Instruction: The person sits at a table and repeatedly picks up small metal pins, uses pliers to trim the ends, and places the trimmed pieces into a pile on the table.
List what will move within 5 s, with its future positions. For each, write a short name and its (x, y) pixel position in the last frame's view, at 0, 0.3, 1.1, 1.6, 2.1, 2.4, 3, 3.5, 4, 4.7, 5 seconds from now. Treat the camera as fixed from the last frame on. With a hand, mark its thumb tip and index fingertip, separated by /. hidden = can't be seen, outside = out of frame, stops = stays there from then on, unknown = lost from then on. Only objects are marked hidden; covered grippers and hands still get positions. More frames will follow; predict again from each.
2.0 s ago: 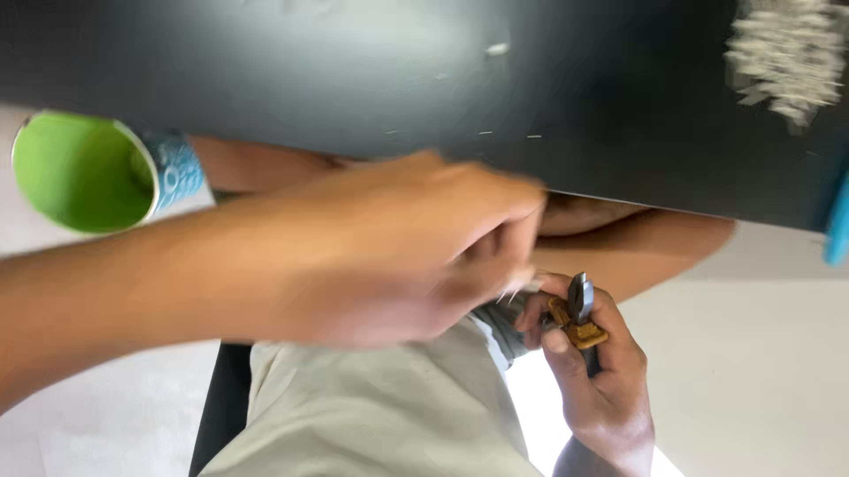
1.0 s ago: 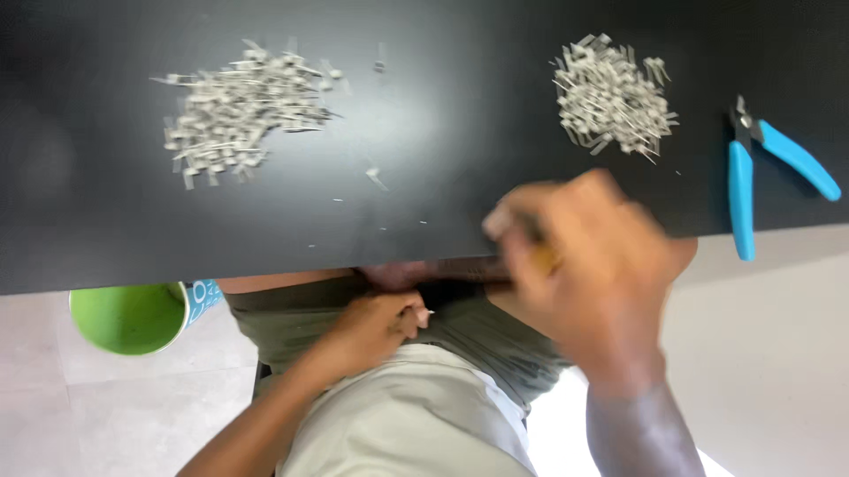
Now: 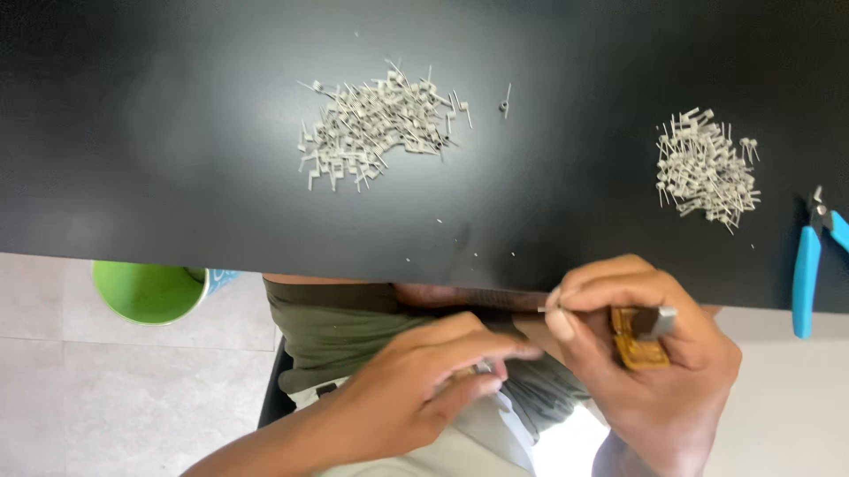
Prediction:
pliers with yellow and black handles: (642, 337) (637, 370) (582, 381) (493, 405) (487, 387) (491, 391) (494, 380) (489, 387) (486, 386) (498, 397) (500, 400)
yellow-handled metal rod tool: (480, 367) (462, 357) (445, 373) (420, 374) (423, 363) (418, 363) (417, 355) (414, 358) (446, 327) (417, 369) (450, 349)
small coiled metal pin: (547, 310) (554, 341) (493, 355) (473, 361) (469, 337) (468, 343) (464, 331) (462, 336) (454, 322) (459, 356) (461, 345)
left hand: (495, 376)/(538, 354) (491, 366)/(523, 328) (473, 381)/(495, 348) (455, 386)/(469, 371) (444, 366)/(460, 347) (442, 369)/(458, 351) (442, 357)/(458, 341) (437, 359)/(449, 346) (423, 341)/(442, 333) (438, 372)/(448, 365) (433, 362)/(449, 354)
right hand: (548, 310)/(571, 307) (545, 351)/(570, 344) (539, 390)/(579, 353) (475, 421)/(456, 398) (476, 374)/(478, 350) (466, 400)/(456, 374) (473, 380)/(471, 349) (460, 388)/(452, 359) (457, 388)/(450, 367) (470, 399)/(464, 373) (471, 393)/(463, 372)

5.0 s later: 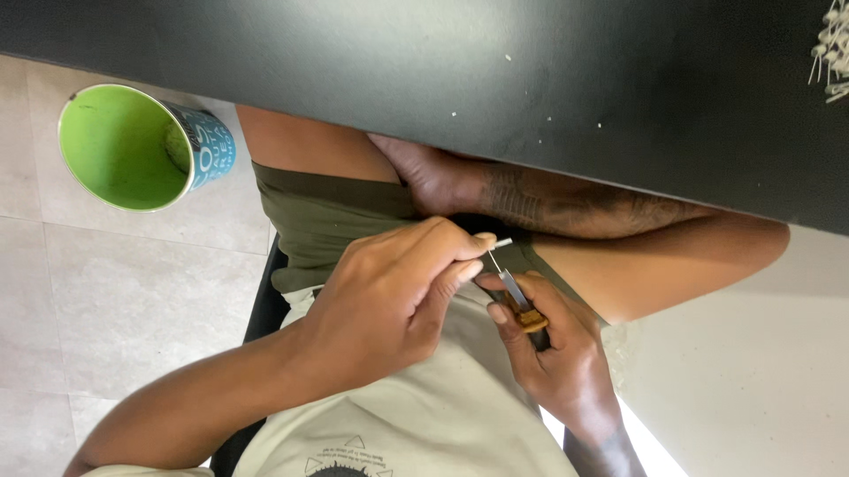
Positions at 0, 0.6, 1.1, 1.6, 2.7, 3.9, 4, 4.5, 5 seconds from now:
pliers with yellow and black handles: (527, 314) (515, 295) (518, 301) (519, 309) (527, 332) (592, 318) (550, 317) (532, 316) (547, 309)
yellow-handled metal rod tool: (488, 246) (468, 241) (460, 273) (437, 266) (432, 277) (504, 265) stops
small coiled metal pin: (490, 249) (488, 235) (489, 259) (482, 254) (490, 279) (511, 264) (517, 258) (507, 257) (502, 261)
left hand: (467, 259)/(483, 253) (464, 249)/(482, 235) (472, 254)/(473, 265) (467, 257)/(467, 274) (482, 267)/(483, 287) (498, 259)/(520, 283) (505, 257)/(518, 281) (503, 255)/(498, 276) (504, 246)/(485, 296)
right hand: (493, 304)/(485, 281) (481, 292)/(472, 276) (482, 294)/(476, 279) (481, 307)/(471, 288) (494, 328)/(490, 293) (551, 303)/(544, 285) (521, 307)/(515, 276) (506, 304)/(510, 270) (517, 299)/(518, 277)

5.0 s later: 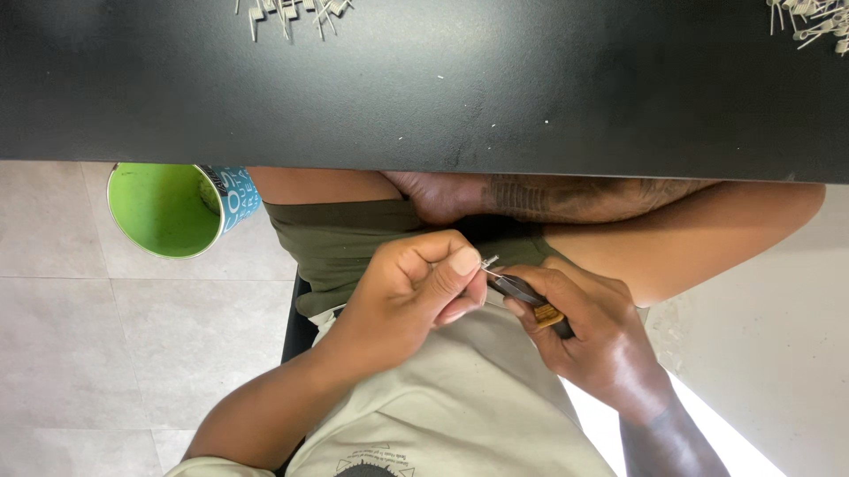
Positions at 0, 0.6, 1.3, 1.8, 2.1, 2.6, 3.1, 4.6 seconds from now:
pliers with yellow and black handles: (541, 307) (551, 307) (548, 291) (551, 306) (524, 325) (471, 338) (492, 321) (504, 352)
yellow-handled metal rod tool: (483, 266) (454, 305) (458, 294) (469, 265) (424, 299) (367, 325) (383, 347) (392, 359)
small coiled metal pin: (486, 266) (489, 274) (479, 247) (471, 260) (429, 297) (376, 319) (385, 350) (394, 362)
left hand: (475, 253)/(470, 303) (487, 260)/(477, 322) (460, 266)/(475, 248) (455, 264)/(457, 256) (405, 295)/(405, 284) (354, 305)/(355, 303) (374, 329)/(377, 337) (379, 351)/(381, 341)
right hand: (510, 300)/(509, 278) (526, 292)/(510, 278) (542, 283)/(511, 269) (589, 261)/(517, 252) (542, 317)/(485, 255) (487, 335)/(445, 265) (500, 276)/(437, 260) (515, 328)/(472, 276)

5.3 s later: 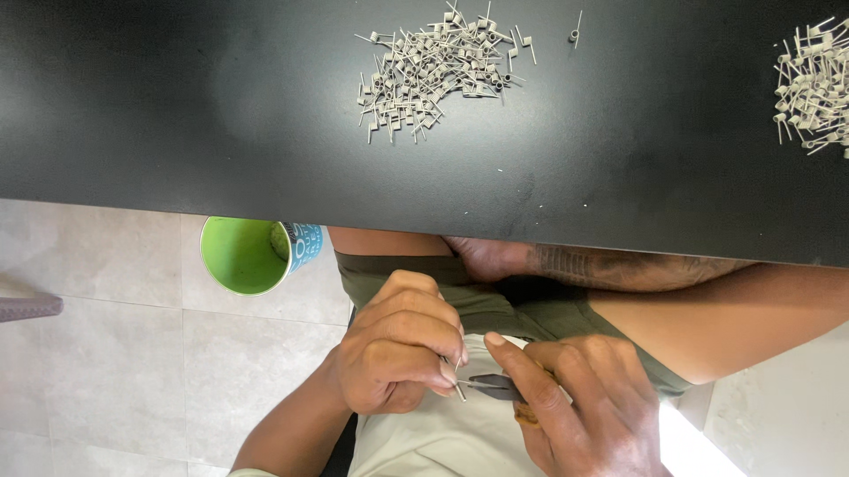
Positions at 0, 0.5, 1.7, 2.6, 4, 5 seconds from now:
pliers with yellow and black handles: (523, 397) (521, 397) (537, 420) (529, 367) (527, 375) (785, 401)
yellow-handled metal rod tool: (454, 380) (455, 380) (451, 438) (462, 332) (467, 334) (521, 312)
small coiled metal pin: (458, 383) (459, 381) (452, 434) (503, 320) (494, 332) (660, 180)
left hand: (445, 369)/(446, 379) (447, 365)/(445, 375) (443, 414)/(451, 420) (495, 306)/(478, 327) (485, 321)/(465, 337) (593, 134)/(605, 133)
right hand: (547, 376)/(498, 341) (541, 365)/(498, 338) (545, 376)/(505, 376) (505, 372)/(501, 353) (502, 376)/(504, 347) (744, 404)/(730, 349)

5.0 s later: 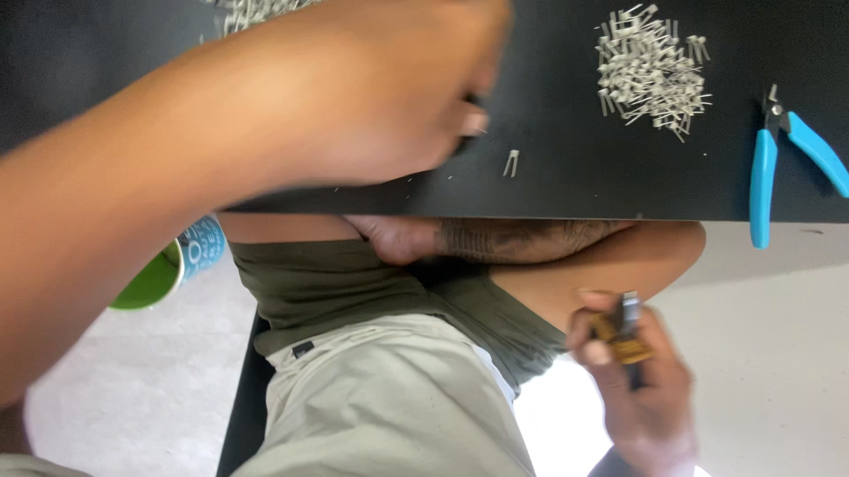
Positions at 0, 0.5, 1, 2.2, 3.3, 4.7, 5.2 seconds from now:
pliers with yellow and black handles: (624, 339) (516, 214) (382, 159) (572, 281) (445, 318) (483, 435) (473, 417)
yellow-handled metal rod tool: (414, 292) (436, 282) hidden (395, 285) (347, 293) hidden (404, 472)
small coiled metal pin: hidden hidden hidden (489, 248) (403, 267) hidden (405, 473)
left hand: (442, 107)/(459, 108) (438, 281)/(428, 297) (443, 267)/(440, 273) (425, 289)/(463, 244) (377, 291)/(380, 279) (376, 466)/outside (404, 461)/(363, 469)
right hand: (594, 347)/(586, 302) (492, 167)/(492, 157) (389, 154)/(330, 107) (501, 256)/(510, 252) (420, 317)/(420, 283) (494, 450)/(446, 410) (465, 408)/(439, 384)

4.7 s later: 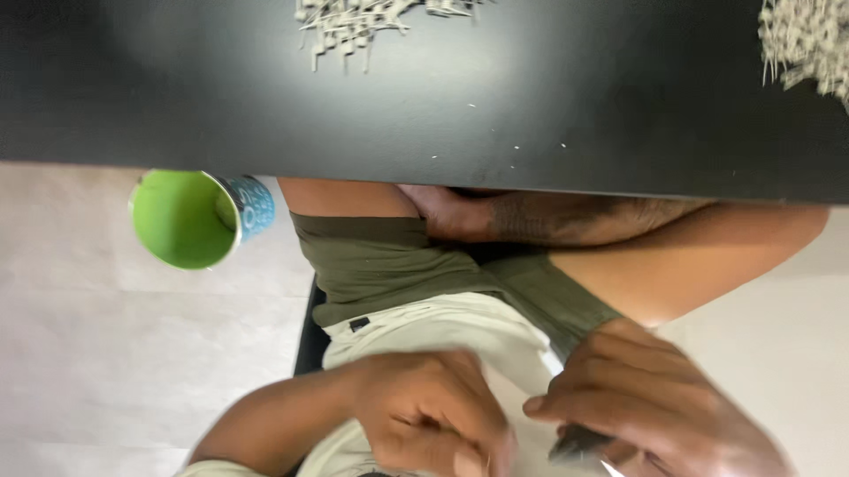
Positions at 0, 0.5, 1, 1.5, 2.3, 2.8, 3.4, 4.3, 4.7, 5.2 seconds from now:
pliers with yellow and black handles: (586, 444) (568, 421) (571, 330) (543, 333) (571, 321) (568, 321) (579, 304) (503, 348) (511, 332) (507, 334)
yellow-handled metal rod tool: hidden (487, 468) (499, 283) (502, 278) (480, 312) (513, 273) (506, 264) (409, 322) (408, 350) (418, 351)
small coiled metal pin: hidden (492, 471) (504, 281) (510, 280) (518, 286) (517, 276) (510, 258) (419, 320) (410, 352) (417, 353)
left hand: (473, 467)/outside (494, 460)/(439, 457) (494, 284)/(515, 298) (496, 278)/(501, 301) (507, 264)/(502, 326) (514, 259)/(509, 307) (508, 273)/(508, 259) (393, 309)/(403, 307) (392, 341)/(408, 337) (410, 330)/(412, 335)
right hand: (611, 466)/(534, 408) (559, 410)/(529, 381) (533, 326)/(522, 294) (515, 326)/(512, 283) (545, 309)/(527, 291) (552, 303)/(534, 289) (607, 289)/(549, 270) (519, 325)/(474, 270) (534, 287)/(465, 261) (517, 287)/(461, 266)

